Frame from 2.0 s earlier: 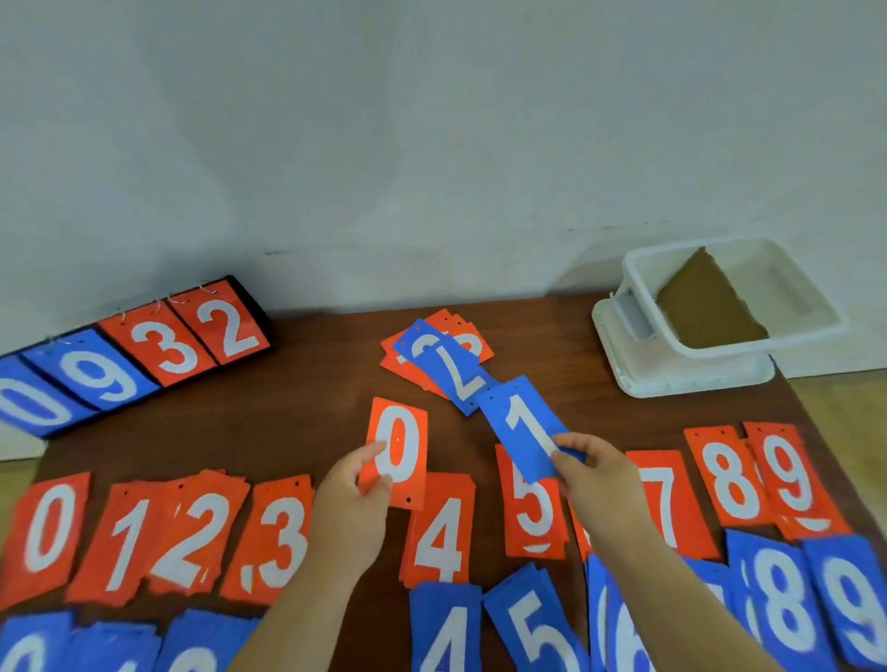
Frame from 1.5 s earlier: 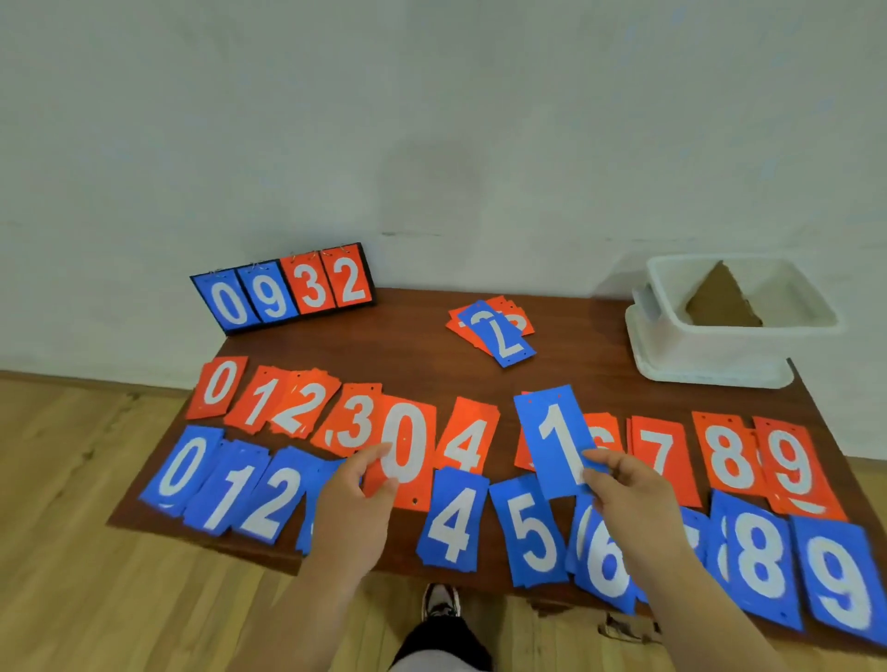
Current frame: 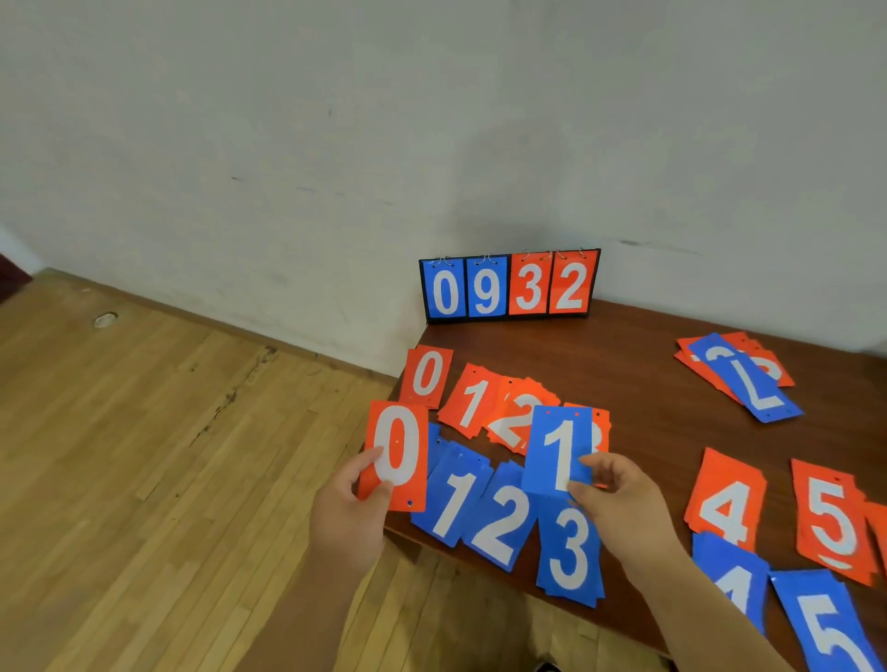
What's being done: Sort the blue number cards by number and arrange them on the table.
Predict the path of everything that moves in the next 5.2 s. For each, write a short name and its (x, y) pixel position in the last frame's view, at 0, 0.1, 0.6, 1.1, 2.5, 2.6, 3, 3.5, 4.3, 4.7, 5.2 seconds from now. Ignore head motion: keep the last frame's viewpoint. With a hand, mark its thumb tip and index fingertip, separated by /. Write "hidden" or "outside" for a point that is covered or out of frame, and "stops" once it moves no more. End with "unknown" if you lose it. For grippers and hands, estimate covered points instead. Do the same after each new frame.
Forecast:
red 0 card: (396, 453) (389, 445) (394, 389) (430, 358) (433, 367) stops
blue 1 card: (559, 450) (544, 444) (513, 413) (463, 462) (455, 477) stops
blue 7 card: (758, 389) (758, 389) (758, 389) (758, 389) (758, 389) (758, 389) (758, 389) (756, 387) (832, 395) outside outside
blue 3 card: (717, 353) (717, 353) (717, 353) (717, 353) (717, 353) (717, 353) (717, 353) (726, 356) (722, 352) (776, 439) outside
left hand: (387, 476)/(377, 443) (379, 467)/(372, 434) (384, 400)/(381, 380) (419, 374)/(424, 364) (713, 523)/(695, 475) (719, 508)/(701, 461) (706, 426)/(689, 393) (723, 356)/(744, 332) (713, 358)/(721, 334) (767, 434)/(791, 388) outside
right hand: (572, 481)/(579, 461) (560, 469)/(565, 448) (519, 436)/(523, 419) (466, 482)/(468, 468) outside outside (880, 510)/outside (765, 407)/(782, 390) (846, 418)/(853, 407) outside outside

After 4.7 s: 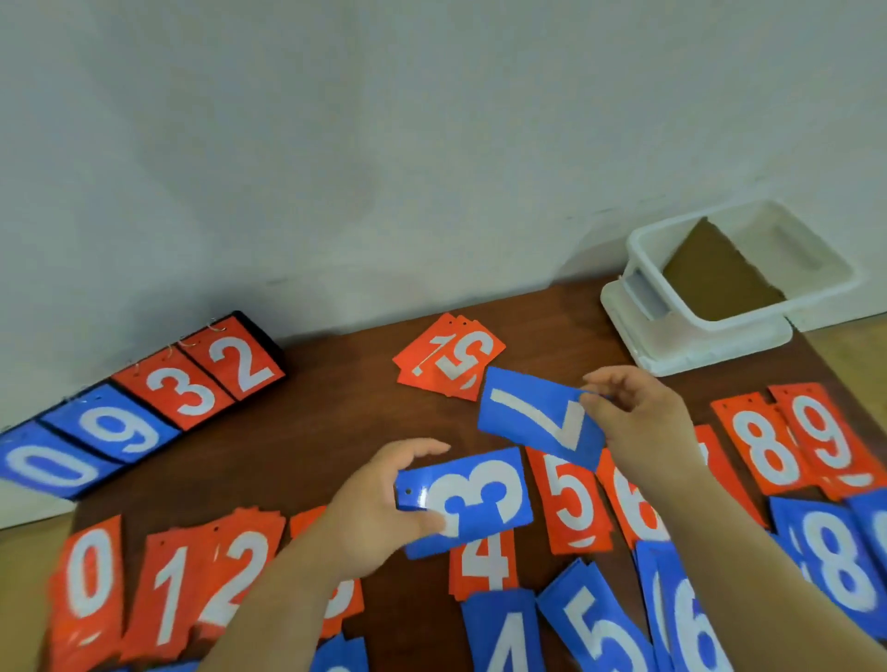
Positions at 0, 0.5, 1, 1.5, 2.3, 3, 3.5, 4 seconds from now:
blue 7 card: (543, 417) (598, 569) (429, 597) (148, 668) outside (602, 634) (770, 605) (780, 608)
blue 3 card: (464, 500) outside outside (352, 603) outside stops
left hand: (441, 520)/(446, 447) outside/(576, 655) outside outside outside (573, 668)/(588, 642) (779, 629)/(767, 590) (557, 521)/(520, 483)
right hand: (587, 393)/(584, 383) (585, 543)/(572, 531) outside/(528, 663) (424, 595)/(385, 600) outside (655, 671)/(651, 657) (845, 628)/(839, 607) (676, 498)/(669, 461)

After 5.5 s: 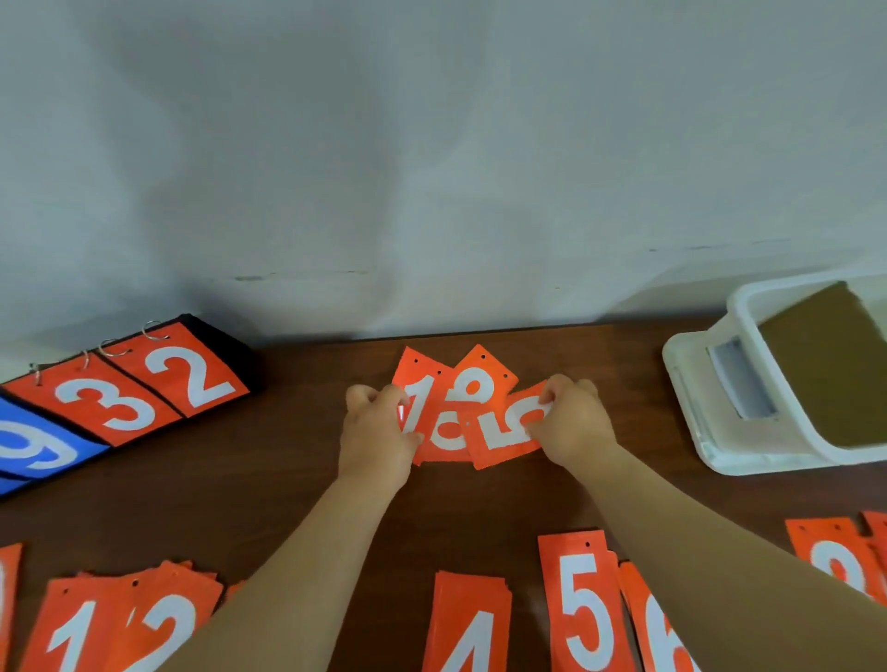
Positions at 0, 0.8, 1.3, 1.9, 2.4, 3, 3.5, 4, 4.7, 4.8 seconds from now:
red 1 card: (417, 395) (539, 634) outside outside outside (84, 649) (56, 653) stops
red 5 card: (510, 424) outside outside outside outside outside (605, 671) (612, 664) (590, 644) (590, 644)
left hand: (420, 430)/(405, 402) outside outside outside outside outside outside outside/(386, 630) (431, 449)/(423, 388) (430, 446)/(421, 389)
right hand: (527, 420)/(541, 401) outside outside outside outside outside outside (632, 661)/(638, 584) (486, 384)/(500, 354) (482, 385)/(498, 354)

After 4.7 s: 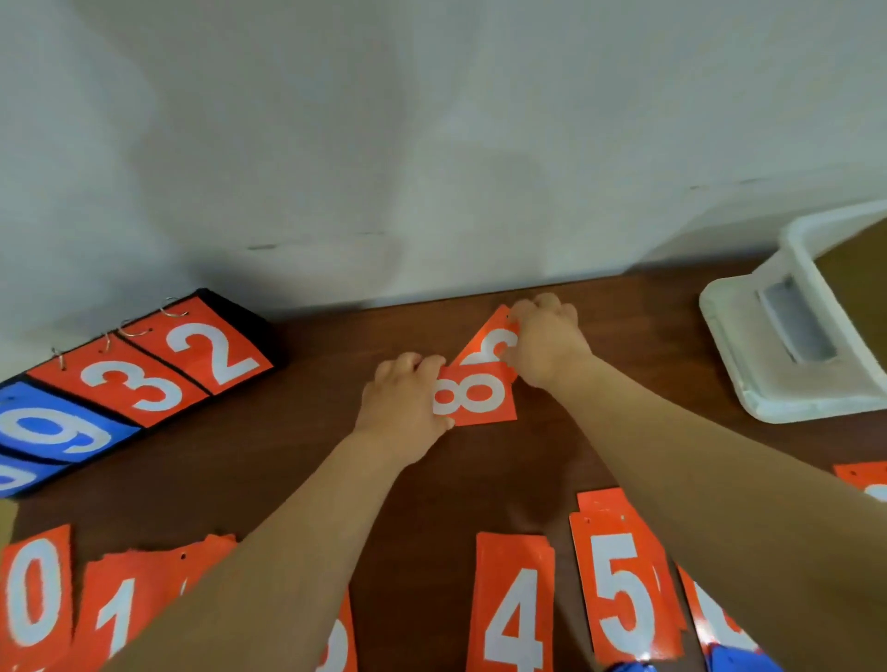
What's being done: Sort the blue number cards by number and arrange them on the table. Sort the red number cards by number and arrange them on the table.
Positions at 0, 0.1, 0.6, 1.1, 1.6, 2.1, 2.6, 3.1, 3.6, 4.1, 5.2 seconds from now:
red 8 card: (468, 394) (470, 393) (449, 431) outside outside outside (881, 496) (836, 470) (836, 470) hidden hidden
red 8 card: (492, 346) (491, 347) (622, 387) outside outside outside outside outside outside hidden hidden
left hand: (452, 416)/(440, 356) (451, 413)/(438, 357) (430, 451)/(419, 399) outside outside outside outside (814, 605)/(775, 531) outside outside outside
right hand: (504, 348)/(517, 317) (500, 349)/(514, 317) (655, 381)/(657, 343) outside outside outside outside outside outside/(595, 627) outside outside

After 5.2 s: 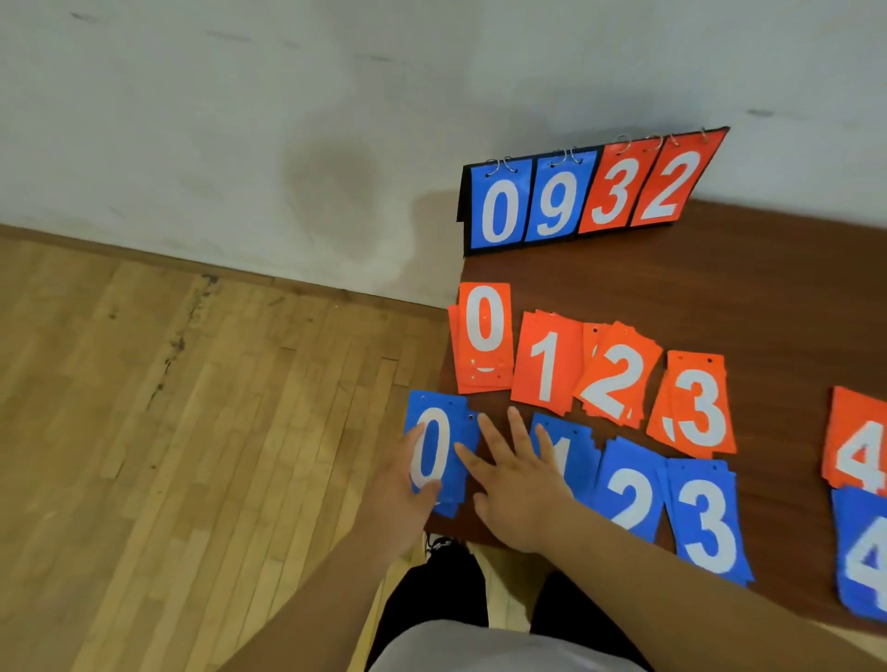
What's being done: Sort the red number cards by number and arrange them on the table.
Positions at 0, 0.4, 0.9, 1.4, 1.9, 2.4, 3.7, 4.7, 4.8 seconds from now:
blue 1 card: (560, 456) (560, 456) (556, 471) (549, 474) (537, 445) (654, 423) hidden hidden hidden
stack of blue 0 cards: (435, 448) (437, 434) (693, 434) (739, 473) (711, 444) (703, 442) (850, 481) (810, 459) (820, 465)
stack of blue 1 cards: (563, 461) (563, 461) (558, 481) (551, 484) (540, 456) (660, 441) (799, 487) (751, 439) (763, 443)
stack of blue 2 cards: (629, 495) (629, 495) (629, 495) (629, 495) (629, 495) (629, 495) (633, 508) (747, 468) (783, 481)
left hand: (435, 481)/(422, 425) (430, 465)/(434, 426) (579, 482)/(527, 433) (572, 503)/(543, 448) (542, 465)/(540, 430) (692, 459)/(711, 432) (664, 558)/(597, 468) (743, 476)/(775, 432) (779, 485)/(821, 454)
right hand: (477, 488)/(460, 436) (503, 465)/(493, 420) (739, 457)/(722, 433) (782, 487)/(779, 470) (770, 462)/(748, 445) (753, 471)/(741, 449) outside (863, 498)/(865, 480) (865, 505)/(863, 488)

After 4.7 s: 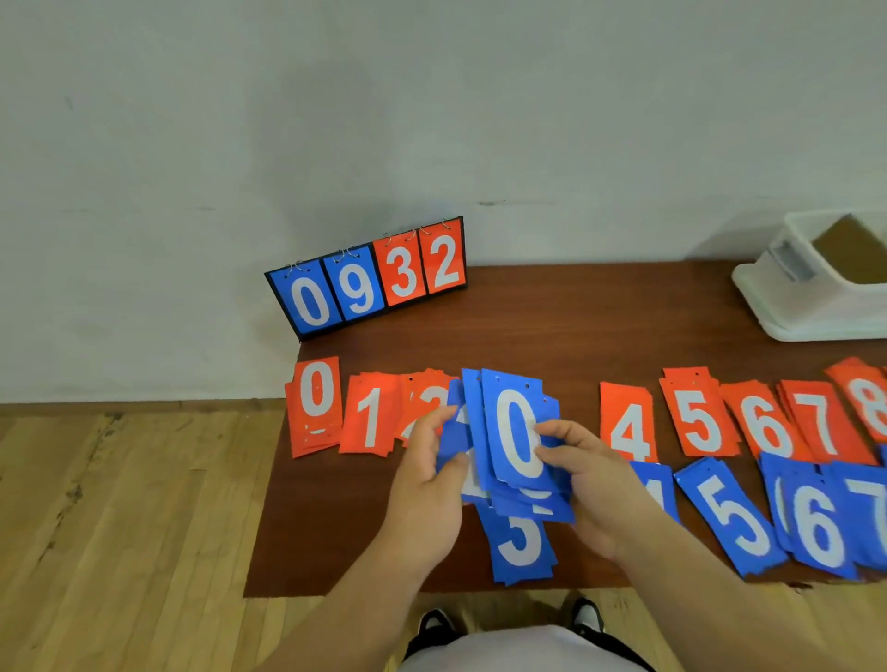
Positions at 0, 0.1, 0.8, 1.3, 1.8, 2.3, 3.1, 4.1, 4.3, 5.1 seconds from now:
blue 3 card: (518, 536) (518, 536) (521, 515) (536, 535) (594, 507) hidden hidden hidden hidden hidden
stack of blue 0 cards: (518, 434) (535, 438) (684, 458) (701, 486) (646, 471) (689, 468) (836, 474) (802, 485) (845, 482) outside
stack of blue 1 cards: (478, 430) (496, 431) hidden hidden hidden hidden hidden hidden hidden hidden
stack of blue 2 cards: (463, 450) (485, 453) hidden hidden hidden hidden hidden hidden hidden hidden
stack of blue 3 cards: (518, 536) (518, 536) (521, 515) (536, 535) (594, 508) hidden hidden hidden hidden hidden
stack of blue 4 cards: (653, 492) (653, 492) (653, 492) (653, 492) (653, 492) (653, 492) (676, 525) hidden hidden hidden
left hand: (458, 456)/(462, 415) (477, 455)/(490, 423) (559, 536)/(477, 494) (560, 551)/(522, 514) (568, 514)/(578, 482) (651, 481)/(645, 458) (695, 535)/(623, 492) (792, 471)/(789, 457) (801, 466)/(778, 444) (762, 531)/(711, 474)
right hand: (535, 450)/(531, 436) (549, 457)/(542, 444) (701, 467)/(697, 454) (719, 493)/(716, 484) (670, 491)/(659, 474) (709, 484)/(701, 466) (860, 481)/(848, 469) (823, 509)/(805, 485) (872, 504)/(863, 481) outside

